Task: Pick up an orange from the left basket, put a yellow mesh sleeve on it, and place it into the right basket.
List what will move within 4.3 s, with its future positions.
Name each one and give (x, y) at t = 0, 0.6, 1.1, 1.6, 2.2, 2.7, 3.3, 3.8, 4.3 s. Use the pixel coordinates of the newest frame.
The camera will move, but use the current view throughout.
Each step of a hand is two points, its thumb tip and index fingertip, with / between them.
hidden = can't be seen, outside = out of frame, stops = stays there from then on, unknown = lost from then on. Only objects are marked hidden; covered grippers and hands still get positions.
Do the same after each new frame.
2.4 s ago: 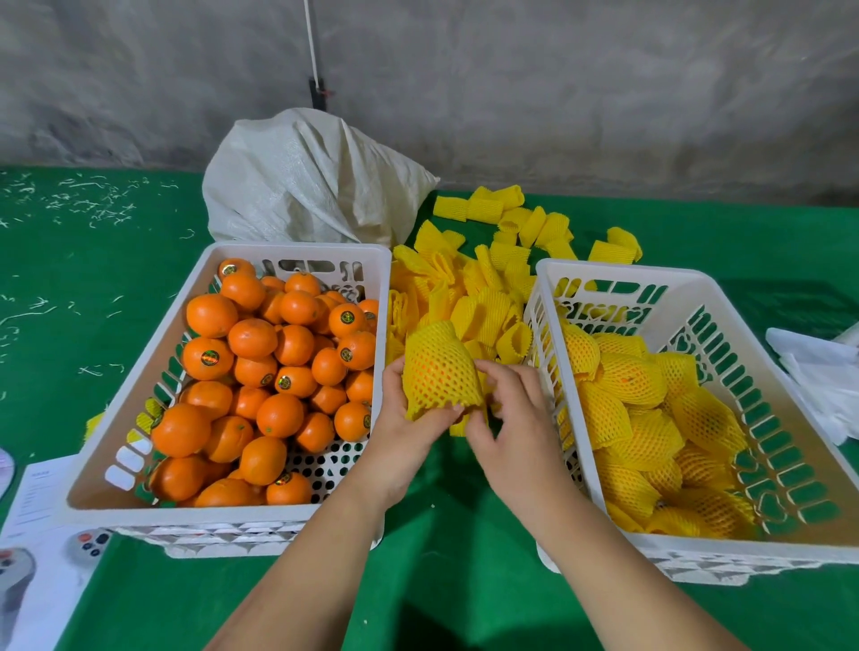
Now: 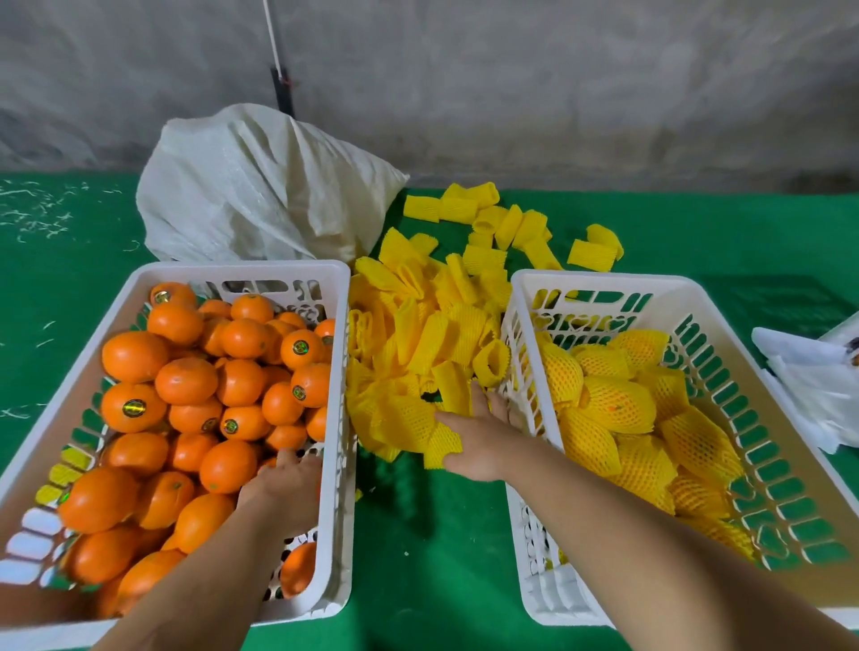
orange: hidden (344, 425) (391, 449) (371, 472) (382, 464) (392, 454) (376, 442) (381, 440) (367, 436)
yellow mesh sleeve: hidden (444, 377) (422, 416) (404, 424) (413, 414) (404, 412) (377, 434) (383, 433) (368, 433)
left hand: (318, 487)/(320, 450) (381, 436)/(330, 389) (413, 462)/(396, 419) (354, 470)/(385, 444) (400, 475)/(374, 423) (410, 483)/(379, 421) (405, 490)/(370, 413) (406, 488)/(367, 415) (394, 469)/(348, 411)
right hand: (443, 459)/(437, 408) (443, 412)/(448, 395) (428, 408)/(419, 389) (409, 434)/(409, 421) (436, 440)/(433, 438) (427, 464)/(417, 432) (421, 478)/(401, 433) (419, 488)/(405, 423) (393, 480)/(434, 397)

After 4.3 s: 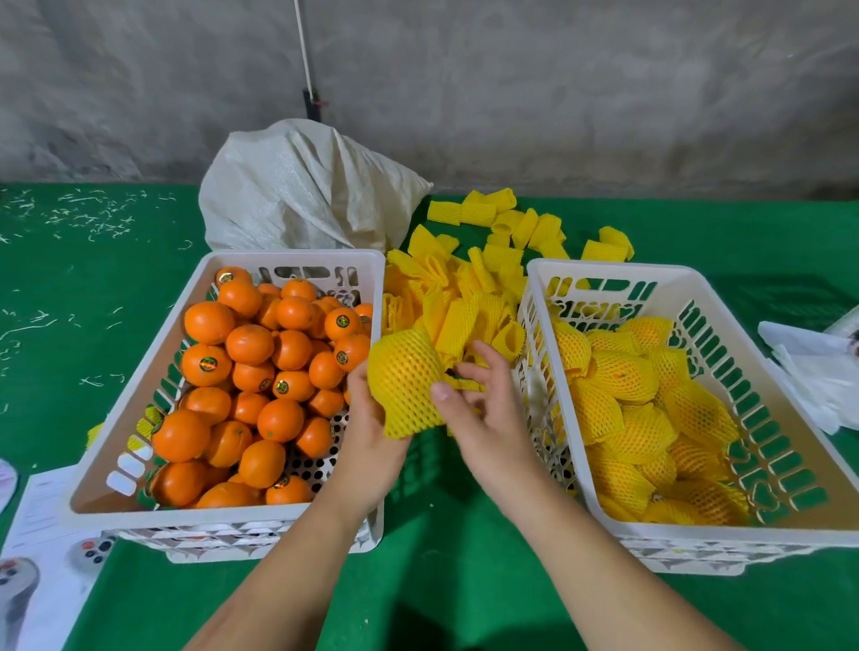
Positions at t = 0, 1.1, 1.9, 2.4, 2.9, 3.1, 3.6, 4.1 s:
orange: (407, 380) (469, 407) (603, 314) stops
yellow mesh sleeve: (407, 381) (467, 412) (602, 311) stops
orange: (326, 369) (326, 369) (326, 369) (326, 369) (326, 369) (326, 369) (344, 368) (409, 385)
yellow mesh sleeve: hidden hidden hidden hidden (485, 372) (475, 353) (460, 350) (462, 378)
left hand: (431, 399)/(393, 357) (425, 394)/(427, 378) (434, 408)/(437, 389) (362, 391)/(357, 382) (367, 430)/(358, 392) (371, 395)/(350, 371) (372, 363)/(337, 348) (444, 377)/(408, 352)
right hand: (435, 390)/(464, 341) (458, 386)/(461, 366) (580, 330)/(611, 294) (496, 372)/(483, 332) (498, 389)/(500, 370) (468, 378)/(465, 366) (476, 357)/(474, 317) (485, 374)/(482, 347)

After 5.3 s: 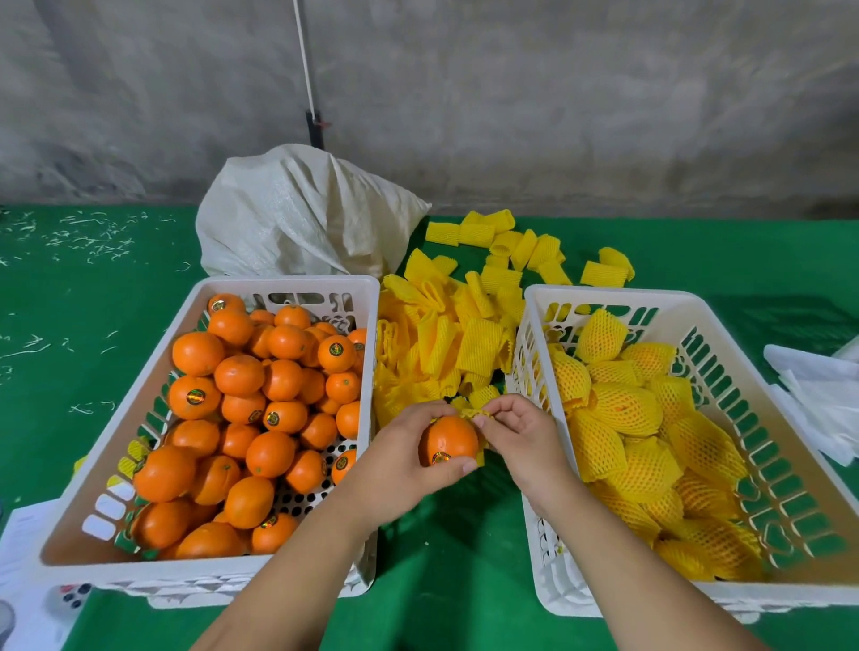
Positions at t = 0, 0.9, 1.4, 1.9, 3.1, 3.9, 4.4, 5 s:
orange: (451, 442) (440, 421) (424, 425) (433, 428) (415, 414) (411, 401) (420, 411) (427, 417)
yellow mesh sleeve: (472, 409) (453, 394) (438, 409) (443, 414) (418, 399) (411, 391) (426, 404) (429, 415)
left hand: (477, 461)/(456, 405) (455, 424)/(436, 387) (443, 432)/(407, 392) (450, 443)/(430, 388) (440, 431)/(406, 388) (421, 419)/(400, 388) (436, 419)/(414, 393) (451, 440)/(403, 382)
right hand: (476, 422)/(479, 417) (459, 442)/(453, 393) (472, 440)/(465, 444) (449, 453)/(459, 434) (438, 433)/(444, 405) (438, 437)/(437, 402) (468, 435)/(461, 400) (468, 452)/(462, 430)

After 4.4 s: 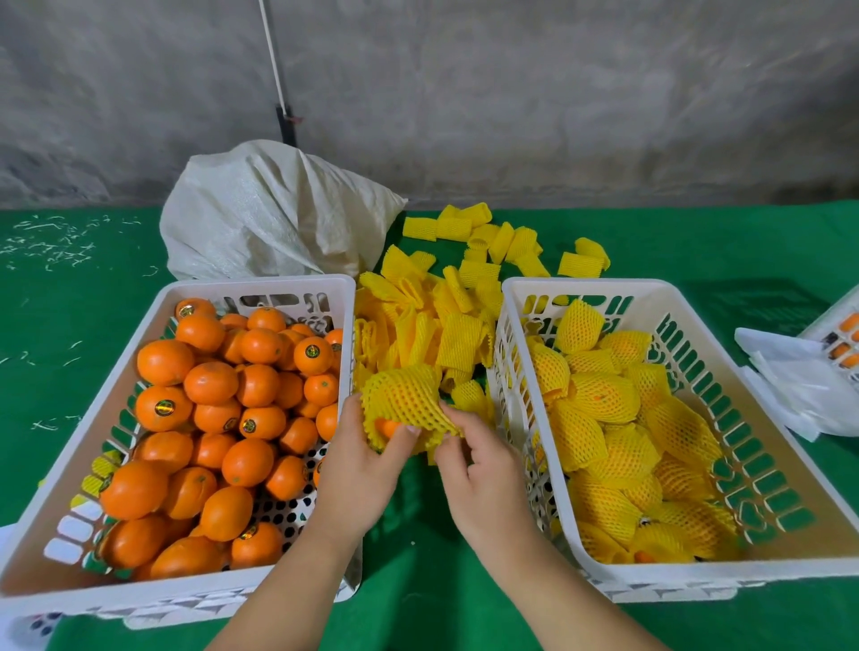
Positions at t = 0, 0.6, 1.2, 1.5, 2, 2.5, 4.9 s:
orange: (400, 411) (408, 415) (527, 374) (625, 359) (624, 341) stops
yellow mesh sleeve: (405, 403) (409, 414) (523, 371) (620, 356) (625, 338) stops
pile of yellow mesh sleeves: (421, 322) (421, 322) (421, 322) (421, 322) (421, 322) (424, 326) (444, 409)
left hand: (415, 419)/(392, 393) (431, 439)/(380, 383) (460, 477)/(427, 386) (443, 449)/(434, 397) (445, 420)/(440, 383) (418, 329)/(407, 307) (428, 399)/(418, 387)
right hand: (447, 433)/(439, 398) (448, 450)/(442, 429) (490, 376)/(547, 342) (595, 376)/(657, 338) (466, 406)/(471, 354) (444, 308)/(448, 281) (423, 380)/(436, 372)

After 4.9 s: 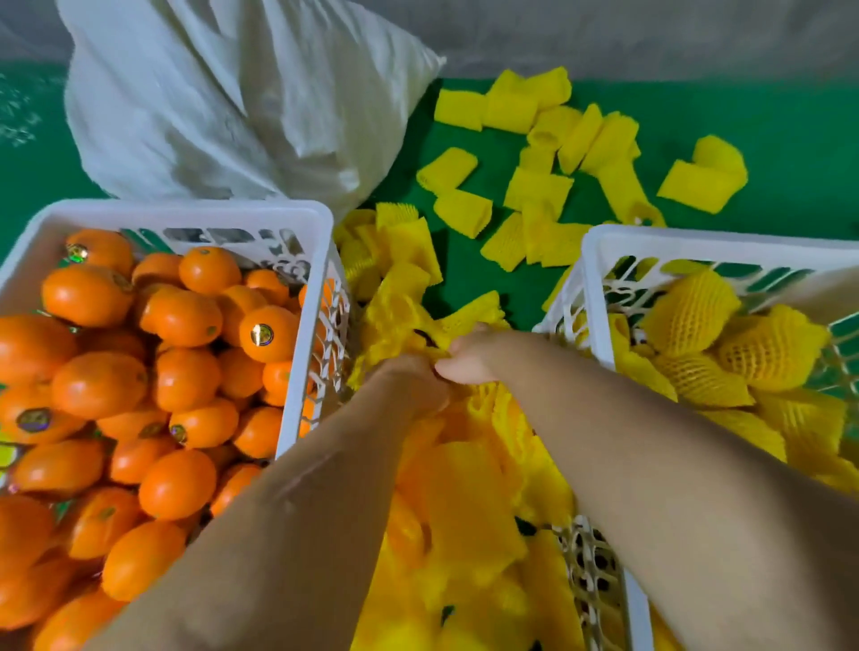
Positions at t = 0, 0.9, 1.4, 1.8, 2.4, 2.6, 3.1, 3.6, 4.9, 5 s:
pile of yellow mesh sleeves: (456, 450) outside stops
orange: hidden hidden hidden hidden (317, 541) (391, 600) (409, 627) (382, 631) (402, 574) (398, 570)
yellow mesh sleeve: hidden (465, 438) (465, 438) (459, 433) (468, 512) (460, 510) (427, 518) (418, 544) (404, 548) (400, 544)
left hand: (441, 395)/(431, 367) (234, 495)/(232, 440) (282, 552)/(269, 468) (248, 542)/(267, 474) (377, 570)/(304, 476) (445, 638)/(434, 553) outside/(456, 554) (398, 644)/(405, 517) outside/(373, 504) (424, 634)/(366, 488)
right hand: (436, 366)/(458, 344) (504, 515)/(507, 433) (525, 523)/(506, 474) (547, 495)/(515, 420) (517, 480)/(547, 462) (504, 512)/(511, 479) (466, 527)/(461, 517) (451, 558)/(446, 506) (469, 561)/(455, 522) (455, 565)/(444, 503)

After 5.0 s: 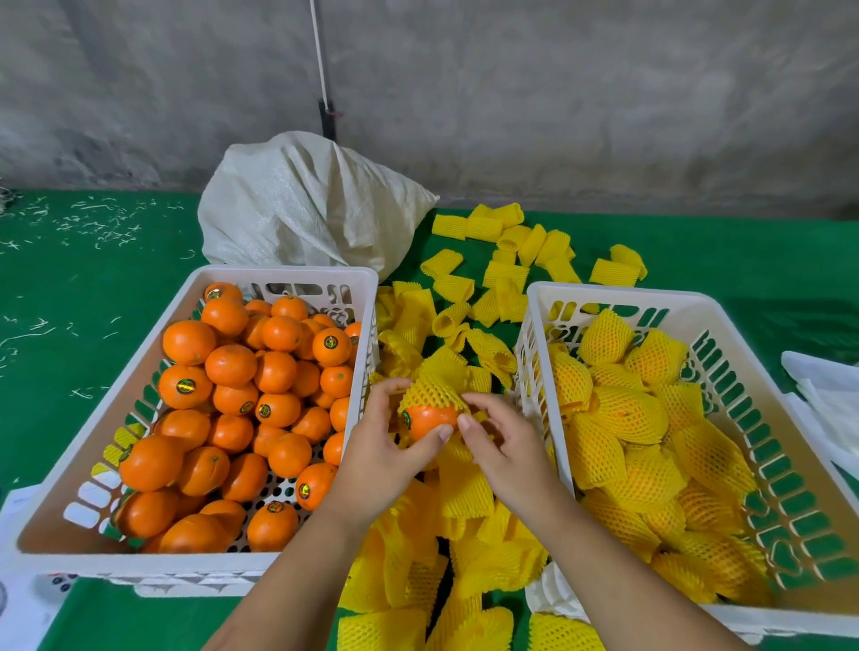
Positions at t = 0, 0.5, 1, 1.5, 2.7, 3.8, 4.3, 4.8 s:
orange: (432, 417) (446, 432) (449, 440) (443, 435) (434, 424) (660, 429) (717, 493) (717, 493)
yellow mesh sleeve: (436, 385) (448, 403) (446, 421) (448, 410) (437, 403) (655, 423) (719, 490) (719, 490)
orange: (317, 486) (317, 486) (317, 486) (317, 486) (317, 486) (317, 486) (321, 477) (324, 470)
yellow mesh sleeve: (464, 485) (464, 485) (464, 485) (464, 485) (464, 485) (464, 485) (464, 485) (456, 448)
left hand: (449, 422)/(416, 376) (463, 439)/(423, 399) (457, 443)/(439, 397) (449, 420)/(431, 390) (450, 426)/(410, 386) (339, 405)/(319, 370) unknown
right hand: (461, 418)/(454, 395) (492, 406)/(482, 397) (469, 416)/(464, 407) (478, 434)/(480, 402) (456, 441)/(462, 424) (579, 428)/(657, 395) (514, 456)/(550, 388) (450, 509)/(443, 478)

